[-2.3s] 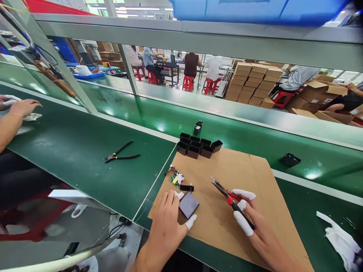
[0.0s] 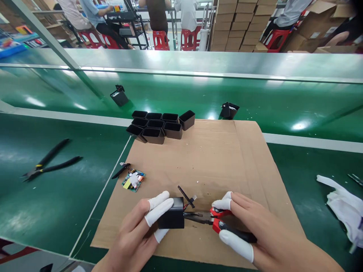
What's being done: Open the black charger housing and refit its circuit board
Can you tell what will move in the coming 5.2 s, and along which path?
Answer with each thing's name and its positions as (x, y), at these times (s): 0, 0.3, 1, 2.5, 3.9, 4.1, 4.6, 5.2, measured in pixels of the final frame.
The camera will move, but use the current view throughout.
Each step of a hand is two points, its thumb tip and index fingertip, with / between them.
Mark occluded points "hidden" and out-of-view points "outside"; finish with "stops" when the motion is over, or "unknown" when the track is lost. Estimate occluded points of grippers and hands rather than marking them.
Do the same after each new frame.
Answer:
red and black long-nose pliers: (217, 221) (217, 220) (213, 227) (222, 216) (340, 231) (348, 234) (357, 246) (357, 246)
black charger housing: (171, 214) (171, 215) (167, 228) (153, 228) (161, 221) (165, 218) (146, 238) (146, 238)
white-coated circuit board with plug cap: hidden hidden (181, 219) (179, 209) (175, 220) (180, 215) hidden outside
left hand: (162, 218)/(170, 201) (159, 219)/(170, 200) (160, 232)/(166, 208) (171, 228)/(157, 204) (162, 222)/(173, 209) (169, 222)/(174, 223) unknown
right hand: (220, 231)/(219, 229) (217, 233)/(218, 229) (213, 237)/(218, 236) (223, 224)/(228, 224) outside outside unknown

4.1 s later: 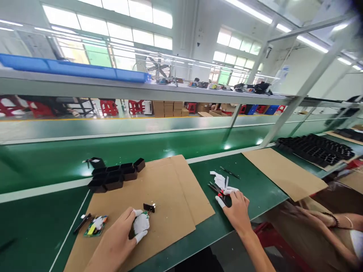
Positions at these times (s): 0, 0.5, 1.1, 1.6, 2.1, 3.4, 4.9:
black charger housing: (132, 229) (119, 248) (119, 248) (119, 248) (119, 248) outside outside
white-coated circuit board with plug cap: (142, 222) (183, 235) (179, 238) (153, 262) (162, 259) hidden outside
left hand: (135, 227)/(138, 227) (179, 236)/(179, 224) (178, 241)/(170, 228) outside/(155, 260) (141, 262)/(148, 252) outside outside
right hand: (218, 197)/(223, 197) (192, 231)/(193, 226) (195, 220)/(190, 221) (163, 270)/(159, 243) (162, 270)/(161, 237) unknown

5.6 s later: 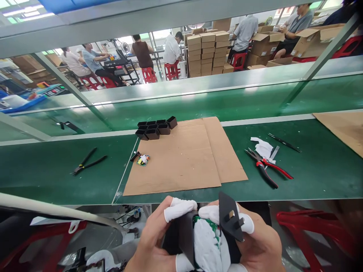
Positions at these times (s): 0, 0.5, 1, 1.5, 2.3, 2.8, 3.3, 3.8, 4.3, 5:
black charger housing: (188, 238) (184, 243) (186, 239) (177, 248) (178, 215) (175, 224) (173, 227) (154, 240) (160, 225) (169, 219)
white-coated circuit board with plug cap: (210, 244) (204, 248) (196, 242) (176, 222) hidden hidden hidden hidden hidden hidden
left hand: (198, 257)/(189, 208) (203, 260)/(191, 211) outside/(188, 212) (159, 244)/(194, 226) (177, 235)/(170, 205) (173, 241)/(167, 213) (170, 238)/(164, 222) (158, 246)/(144, 227) (148, 243)/(154, 221) unknown
right hand: outside/(218, 227) outside/(204, 229) outside/(187, 218) (187, 268)/(190, 215) (189, 211)/(188, 197) (181, 223)/(184, 199) (177, 211)/(175, 201) (153, 231)/(156, 212) (159, 208)/(170, 203) (174, 204)/(175, 189)

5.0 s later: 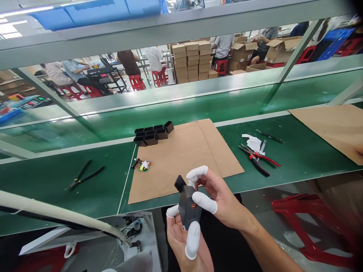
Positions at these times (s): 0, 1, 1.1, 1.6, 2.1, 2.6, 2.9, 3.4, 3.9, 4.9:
black charger housing: (190, 206) (189, 191) (184, 185) (164, 173) (184, 178) (177, 176) (175, 175) (181, 169) (185, 170) (183, 178)
white-coated circuit board with plug cap: hidden hidden hidden (154, 176) (184, 176) (175, 175) (172, 173) (180, 167) (184, 168) hidden
right hand: (190, 195)/(189, 183) (192, 173)/(191, 182) (195, 173)/(189, 173) (200, 194)/(193, 191) (188, 187)/(189, 177) (181, 178)/(177, 174) (182, 177)/(176, 175) (187, 173)/(185, 171) (187, 177)/(188, 173) (191, 182)/(182, 181)

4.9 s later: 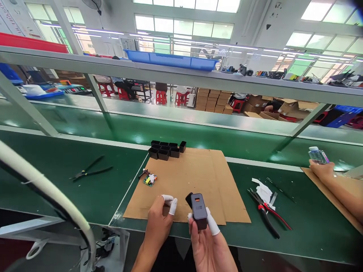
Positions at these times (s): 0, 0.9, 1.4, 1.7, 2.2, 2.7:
black charger housing: (199, 209) (198, 201) (198, 200) (198, 201) (197, 148) (187, 141)
white-coated circuit board with plug cap: hidden (199, 196) (200, 197) (199, 197) (192, 158) (188, 137)
left hand: (175, 200)/(174, 203) (174, 199)/(173, 204) (174, 199)/(173, 204) (174, 199)/(173, 204) (187, 171)/(189, 165) (186, 165)/(185, 160)
right hand: (205, 216)/(195, 211) (199, 209)/(195, 197) (199, 208)/(199, 197) (199, 208)/(195, 198) (198, 152)/(199, 148) (189, 148)/(192, 147)

